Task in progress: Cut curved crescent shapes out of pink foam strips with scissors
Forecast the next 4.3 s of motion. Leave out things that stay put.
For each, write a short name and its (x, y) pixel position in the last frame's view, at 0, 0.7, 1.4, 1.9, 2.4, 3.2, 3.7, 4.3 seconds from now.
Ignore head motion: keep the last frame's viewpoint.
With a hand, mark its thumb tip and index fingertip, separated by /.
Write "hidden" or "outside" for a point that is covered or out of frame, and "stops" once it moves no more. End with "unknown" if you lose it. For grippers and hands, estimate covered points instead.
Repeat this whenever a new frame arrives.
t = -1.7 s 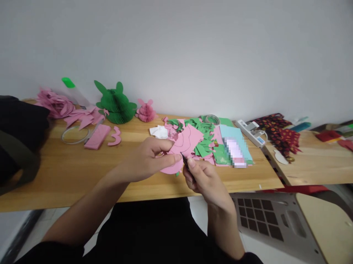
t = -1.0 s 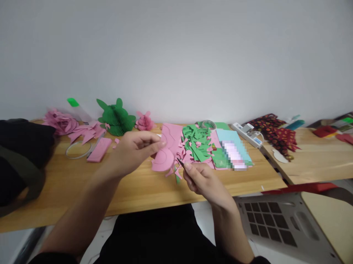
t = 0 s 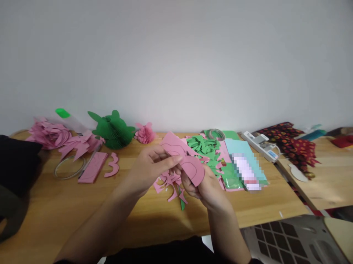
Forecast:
pink foam strip with drawn curves: (184, 158) (180, 153) (177, 159) (178, 161) (176, 166) (177, 168) (165, 150) (179, 158)
small black scissors: (194, 180) (187, 172) (188, 171) (188, 171) (186, 179) (187, 180) (190, 177) (198, 182)
left hand: (183, 157)/(180, 164) (179, 154)/(178, 166) (174, 152)/(170, 165) (174, 154)/(167, 166) (174, 159)/(162, 172) (177, 161)/(164, 174) (162, 143)/(156, 156) (180, 159)/(173, 165)
right hand: (186, 160)/(189, 181) (182, 156)/(184, 177) (182, 162)/(187, 183) (185, 163)/(188, 187) (185, 171)/(191, 194) (187, 172)/(190, 200) (192, 169)/(197, 198) (197, 165)/(194, 193)

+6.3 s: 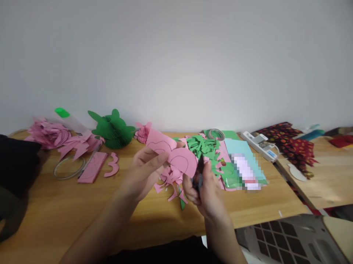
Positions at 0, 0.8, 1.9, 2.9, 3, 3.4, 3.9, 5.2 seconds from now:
pink foam strip with drawn curves: (172, 153) (181, 162) (179, 160) (179, 163) (179, 164) (178, 164) (175, 166) (175, 166)
small black scissors: (199, 174) (189, 184) (184, 179) (186, 182) (186, 182) (184, 160) (182, 162) (181, 162)
left hand: (172, 155)/(171, 150) (180, 163)/(179, 179) (178, 160)/(179, 174) unknown
right hand: (204, 160)/(186, 182) (182, 165)/(178, 187) (180, 162)/(179, 183) (176, 168)/(183, 187) (176, 170)/(183, 187) (176, 172)/(186, 193) (183, 163)/(182, 186) (185, 162)/(182, 187)

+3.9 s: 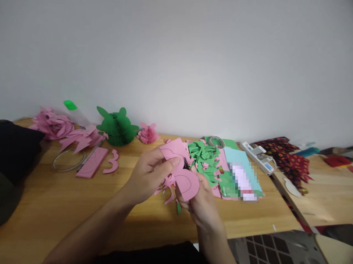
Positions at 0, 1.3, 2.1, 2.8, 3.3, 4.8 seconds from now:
pink foam strip with drawn curves: (180, 169) (180, 169) (180, 173) (178, 178) (173, 183) (169, 183)
small black scissors: (186, 166) (185, 165) (186, 168) (187, 173) (185, 182) (183, 181)
left hand: (179, 161)/(176, 173) (177, 158)/(178, 169) (179, 161)/(178, 172) (179, 165)/(177, 177) (177, 171)/(175, 182) (174, 164)/(169, 180)
right hand: (188, 166)/(185, 189) (190, 165)/(184, 190) (189, 168)/(185, 191) (191, 170)/(188, 192) (189, 173)/(188, 200) (184, 172)/(187, 198)

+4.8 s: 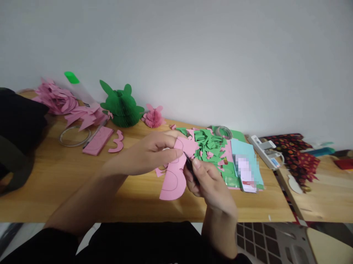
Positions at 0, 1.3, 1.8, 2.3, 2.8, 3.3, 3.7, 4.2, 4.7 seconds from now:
pink foam strip with drawn curves: (176, 169) (178, 168) (181, 170) (183, 168) (189, 167) (194, 167) (194, 166) (195, 164) (192, 170)
small black scissors: (190, 168) (190, 165) (191, 165) (192, 164) (193, 159) hidden hidden hidden hidden
left hand: (183, 150)/(176, 166) (182, 147)/(171, 161) (185, 147)/(167, 160) (183, 146)/(162, 158) (186, 146)/(172, 163) (189, 147)/(170, 162) (188, 146)/(174, 163) (188, 146)/(173, 162) (187, 149)/(175, 167)
right hand: (193, 159)/(193, 185) (193, 157)/(194, 183) (193, 155)/(193, 181) (193, 154)/(192, 178) (195, 153)/(189, 174) (198, 155)/(190, 174) (194, 156)/(201, 178) (192, 155)/(202, 176) (198, 155)/(191, 175)

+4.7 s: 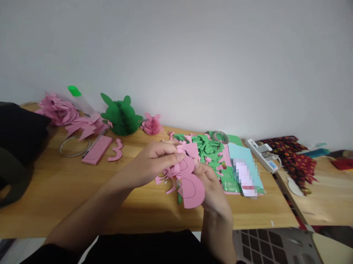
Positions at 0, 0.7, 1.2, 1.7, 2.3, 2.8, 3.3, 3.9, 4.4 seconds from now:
pink foam strip with drawn curves: (189, 175) (181, 183) (183, 178) (180, 182) (175, 189) (173, 189) (171, 189) (167, 191) (165, 192)
small black scissors: hidden (190, 170) (189, 163) (189, 166) (187, 172) stops
left hand: (184, 155)/(172, 173) (182, 160)/(175, 175) (182, 156)/(174, 170) (182, 158)/(175, 173) (180, 163)/(168, 177) (180, 160)/(171, 175) (179, 158)/(175, 173) (178, 160)/(171, 175) (177, 162)/(166, 177)
right hand: (194, 160)/(189, 181) (190, 162)/(189, 186) (190, 160)/(189, 184) (189, 162)/(190, 185) (189, 166)/(190, 189) stops

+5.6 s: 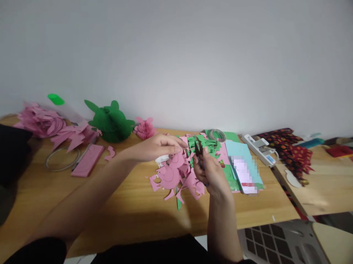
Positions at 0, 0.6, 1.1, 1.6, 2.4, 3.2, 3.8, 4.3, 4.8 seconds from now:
pink foam strip with drawn curves: (171, 172) (182, 163) (174, 132) (152, 119) (151, 123) (151, 123) (150, 122) (149, 121) (148, 118)
small black scissors: (199, 155) (196, 159) (207, 129) (194, 123) (170, 134) stops
left hand: (182, 150)/(182, 159) (183, 147)/(182, 150) (154, 127)/(154, 130) (164, 123)/(164, 129) (161, 125)/(162, 134) (160, 126)/(162, 135) (160, 126)/(163, 133) (158, 125)/(160, 132) (156, 124)/(157, 133)
right hand: (204, 145)/(196, 163) (180, 166)/(187, 170) (189, 131)/(192, 138) (197, 116)/(179, 129) (176, 124)/(164, 144) (176, 125)/(164, 146) (175, 127)/(168, 149) stops

